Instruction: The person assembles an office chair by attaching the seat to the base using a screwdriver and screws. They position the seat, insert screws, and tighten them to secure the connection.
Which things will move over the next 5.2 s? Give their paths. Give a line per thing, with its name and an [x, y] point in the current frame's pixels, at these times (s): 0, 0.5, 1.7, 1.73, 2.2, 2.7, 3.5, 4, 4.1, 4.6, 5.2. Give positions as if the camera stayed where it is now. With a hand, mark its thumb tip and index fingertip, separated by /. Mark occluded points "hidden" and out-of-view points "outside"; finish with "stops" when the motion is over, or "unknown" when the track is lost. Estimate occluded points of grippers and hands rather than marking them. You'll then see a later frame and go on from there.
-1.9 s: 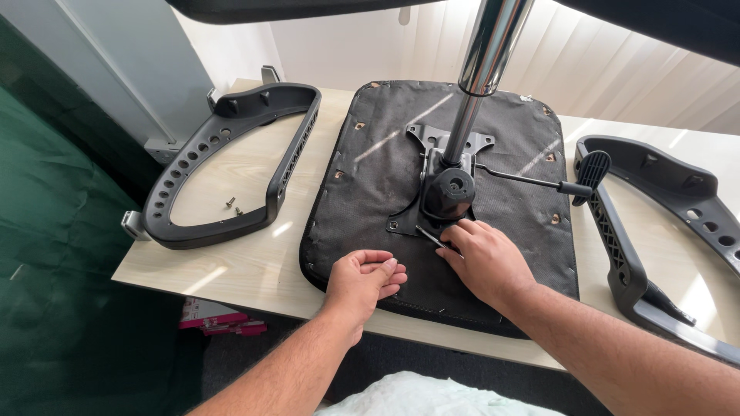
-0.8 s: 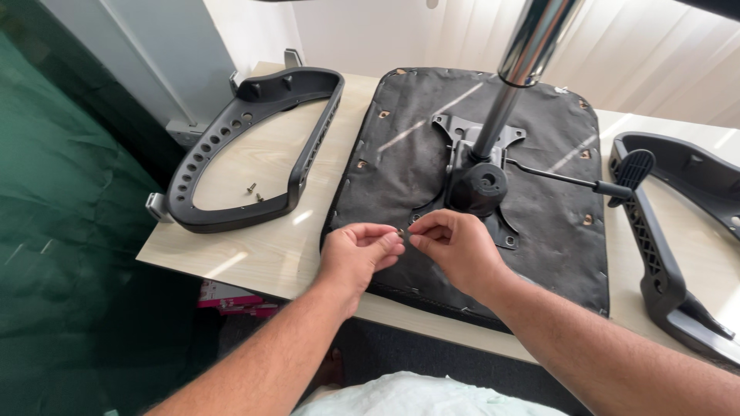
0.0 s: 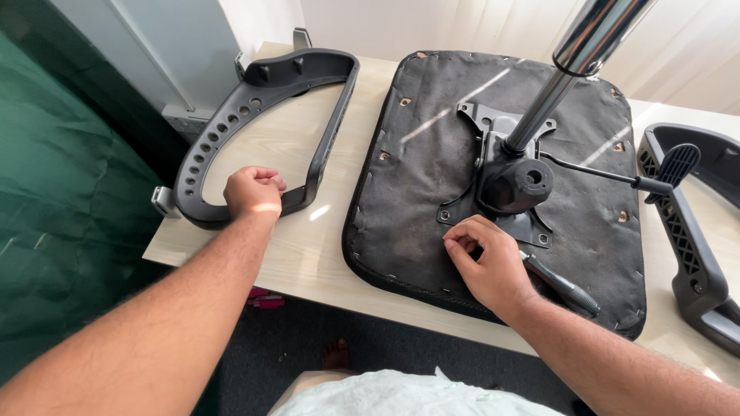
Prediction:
small metal screw: [299, 191] [232, 169] stops
screwdriver with black and grey handle: [532, 262] [532, 262] [522, 267] [523, 266] [517, 266] [511, 261] stops
black loop armrest with holes: [700, 231] [700, 231] [700, 231] [700, 231] [700, 231] [700, 231] [739, 246] outside outside outside [719, 286]
left hand: [275, 180]/[276, 177] [275, 193]/[271, 186] [447, 261]/[434, 214] [447, 261]/[433, 214] [484, 280]/[478, 240] [496, 282]/[497, 245] [483, 279]/[482, 239] [478, 281]/[483, 240] [481, 281]/[486, 239] [501, 276]/[499, 244] [498, 170]/[507, 199]
right hand: [449, 244]/[448, 243] [446, 246]/[445, 243] [535, 293]/[534, 262] [533, 293]/[533, 261] [544, 275]/[552, 258] [653, 270]/[678, 255] [667, 259]/[680, 261] [700, 284]/[704, 286] [708, 303]/[713, 304] [737, 410]/outside outside/[667, 379]

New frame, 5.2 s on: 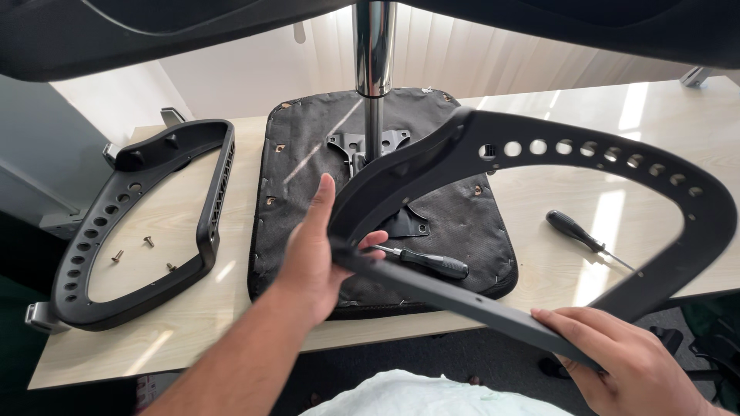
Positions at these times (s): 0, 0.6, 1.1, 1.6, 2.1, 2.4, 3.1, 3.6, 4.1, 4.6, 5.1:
screwdriver with black and grey handle: [406, 255] [406, 255] [406, 255] [406, 255] [406, 255] [406, 255] [406, 255] [406, 255] [400, 262] [460, 263] [553, 253]
black loop armrest with holes: [532, 225] [394, 213] [284, 218] [145, 241] [153, 213] [175, 192] [201, 190] [206, 194] stops
left hand: [329, 188]/[364, 208] [242, 263]/[240, 267] [135, 301]/[152, 309] [67, 356]/[90, 357] [108, 287]/[122, 297] [134, 259]/[146, 269] [190, 262]/[189, 265] [202, 278]/[185, 280] [199, 271]/[166, 280] [253, 249]/[238, 245] [350, 235]/[348, 240]
right hand: [555, 359]/[536, 312] [477, 314]/[435, 283] [403, 297]/[360, 276] [340, 229]/[335, 186] [455, 244]/[456, 228] [474, 250]/[472, 239] [476, 246]/[476, 239] [448, 269]/[450, 240] [417, 281]/[419, 259] [476, 282]/[479, 269] [566, 275]/[575, 272]

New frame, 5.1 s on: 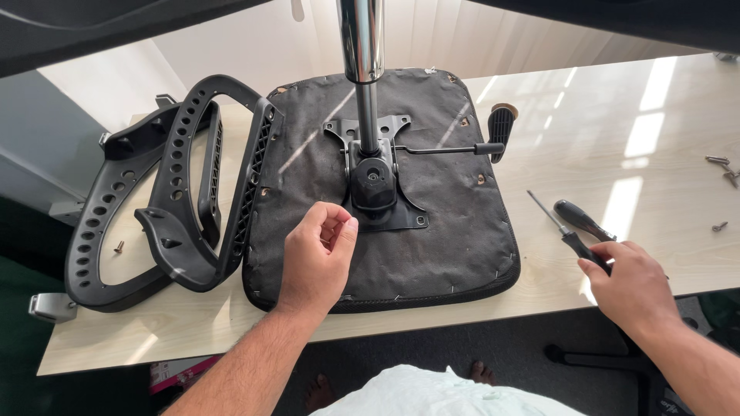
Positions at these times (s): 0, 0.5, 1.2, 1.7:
left hand: [354, 220]/[352, 224] [350, 220]/[345, 221] [353, 160]/[358, 181] [359, 159]/[362, 167]
right hand: [585, 263]/[595, 259] [570, 260]/[586, 251] [406, 161]/[404, 167] [414, 150]/[416, 162]

